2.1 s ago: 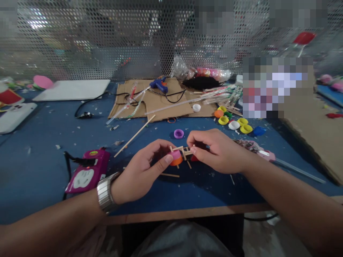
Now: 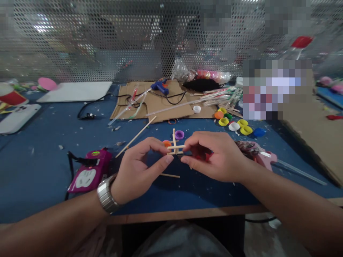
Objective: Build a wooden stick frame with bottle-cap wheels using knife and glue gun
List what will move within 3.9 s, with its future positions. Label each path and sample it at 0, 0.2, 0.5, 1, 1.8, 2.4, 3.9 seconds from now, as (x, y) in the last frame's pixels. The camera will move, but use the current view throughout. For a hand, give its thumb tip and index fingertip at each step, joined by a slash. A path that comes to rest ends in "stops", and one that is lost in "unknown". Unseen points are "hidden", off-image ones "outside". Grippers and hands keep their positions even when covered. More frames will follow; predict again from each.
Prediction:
wooden stick frame: (176, 146) (176, 148) (175, 150) (175, 152) stops
left hand: (171, 155)/(168, 154) (173, 158)/(170, 158) (177, 160)/(176, 158) (176, 161)/(175, 162) (174, 161)/(171, 168) (178, 164)/(172, 169) (179, 165)/(178, 170)
right hand: (182, 157)/(185, 153) (182, 157)/(185, 155) (182, 158)/(184, 158) (183, 159)/(183, 163) (184, 157)/(185, 159) (185, 159)/(182, 164) (185, 162)/(185, 167)

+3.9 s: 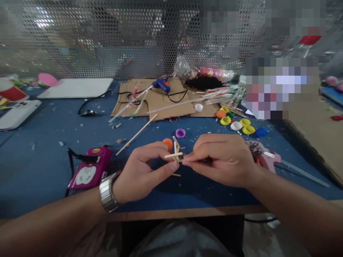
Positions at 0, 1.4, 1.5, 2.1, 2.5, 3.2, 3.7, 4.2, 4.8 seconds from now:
wooden stick frame: (176, 152) (178, 156) (178, 155) (168, 148) (171, 147) (171, 145) (170, 145) (171, 143) (170, 141)
left hand: (180, 164)/(179, 169) (179, 167)/(180, 171) (179, 166)/(179, 170) (171, 158)/(170, 165) (170, 159)/(170, 164) (176, 157)/(172, 164) (176, 155)/(169, 164) (174, 154)/(167, 159) (171, 151)/(168, 154)
right hand: (186, 161)/(186, 166) (181, 167)/(191, 168) (183, 164)/(190, 166) (204, 135)/(208, 144) (199, 139)/(206, 153) (188, 164)/(171, 159) (190, 161)/(180, 162) (193, 155)/(183, 157) (265, 155)/(288, 161)

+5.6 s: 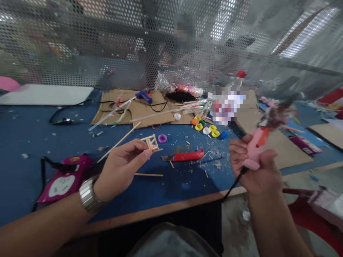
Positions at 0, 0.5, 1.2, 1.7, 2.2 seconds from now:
wooden stick frame: (151, 143) (144, 138) (149, 142) (151, 143) (151, 144)
pink hot glue gun: (262, 136) (181, 127) (175, 140) (175, 143) (171, 143)
left hand: (153, 152)/(151, 154) (147, 141)/(145, 147) (151, 151)/(152, 155) (154, 152)/(154, 156) (155, 153)/(155, 156)
right hand: (272, 150)/(246, 138) (191, 132)/(185, 139) (188, 160)/(186, 161) (186, 164)/(184, 161) (183, 164)/(188, 162)

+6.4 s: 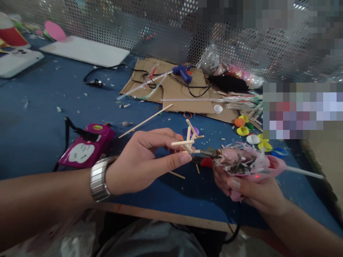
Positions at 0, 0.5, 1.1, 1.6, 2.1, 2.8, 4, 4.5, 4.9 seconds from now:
wooden stick frame: (188, 140) (187, 141) (186, 130) (182, 127) stops
pink hot glue gun: (250, 166) (245, 168) (295, 150) (309, 176) (315, 184) (321, 193) (312, 188) (307, 185) (295, 184)
left hand: (194, 158)/(194, 162) (194, 159)/(193, 162) (189, 146)/(188, 150) (185, 140)/(184, 145) stops
right hand: (223, 180)/(226, 176) (221, 179)/(217, 171) (271, 160)/(256, 161) (291, 177)/(271, 167) unknown

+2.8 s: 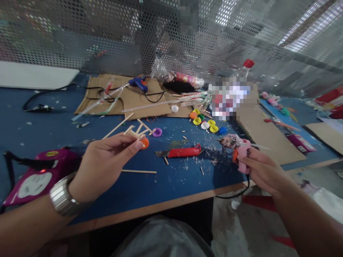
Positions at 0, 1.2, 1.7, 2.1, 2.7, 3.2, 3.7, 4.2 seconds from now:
pink hot glue gun: (240, 150) (234, 148) (232, 148) (228, 150) (224, 152) stops
left hand: (143, 143)/(144, 144) (143, 143)/(143, 145) (144, 143)/(144, 145) (143, 143)/(144, 145) (142, 143)/(144, 146) (143, 144)/(143, 147) (147, 148)/(146, 153) (148, 149)/(145, 152)
right hand: (234, 156)/(235, 154) (232, 161)/(230, 148) (234, 162)/(229, 148) (233, 162)/(230, 149) (229, 147)/(223, 141) (155, 143)/(150, 131) (151, 143)/(148, 141) (161, 139)/(157, 144)

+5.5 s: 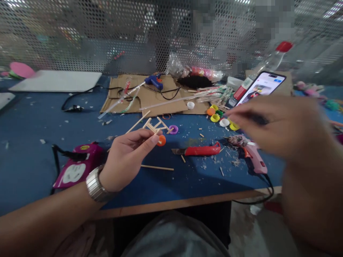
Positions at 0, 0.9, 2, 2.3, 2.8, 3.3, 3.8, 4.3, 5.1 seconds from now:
wooden stick frame: (156, 127) (159, 131) (164, 138) (166, 139) (168, 141) (171, 147) stops
short wooden stick piece: (183, 158) hidden (186, 144) (187, 145) (184, 150) (183, 152) (181, 154) stops
left hand: (160, 138)/(160, 141) (165, 142)/(165, 144) (166, 150)/(166, 153) (169, 151)/(168, 155) (170, 153)/(170, 157) (173, 157)/(174, 160) (173, 157)/(174, 159) (173, 157)/(173, 160) (171, 157)/(171, 161)
right hand: (231, 117)/(226, 118) (185, 162)/(182, 161) (184, 148)/(188, 137) (184, 148)/(190, 139) (177, 161)/(186, 125) (176, 162)/(186, 135) (175, 163)/(184, 136) (175, 162)/(185, 136) (174, 166)/(183, 138)

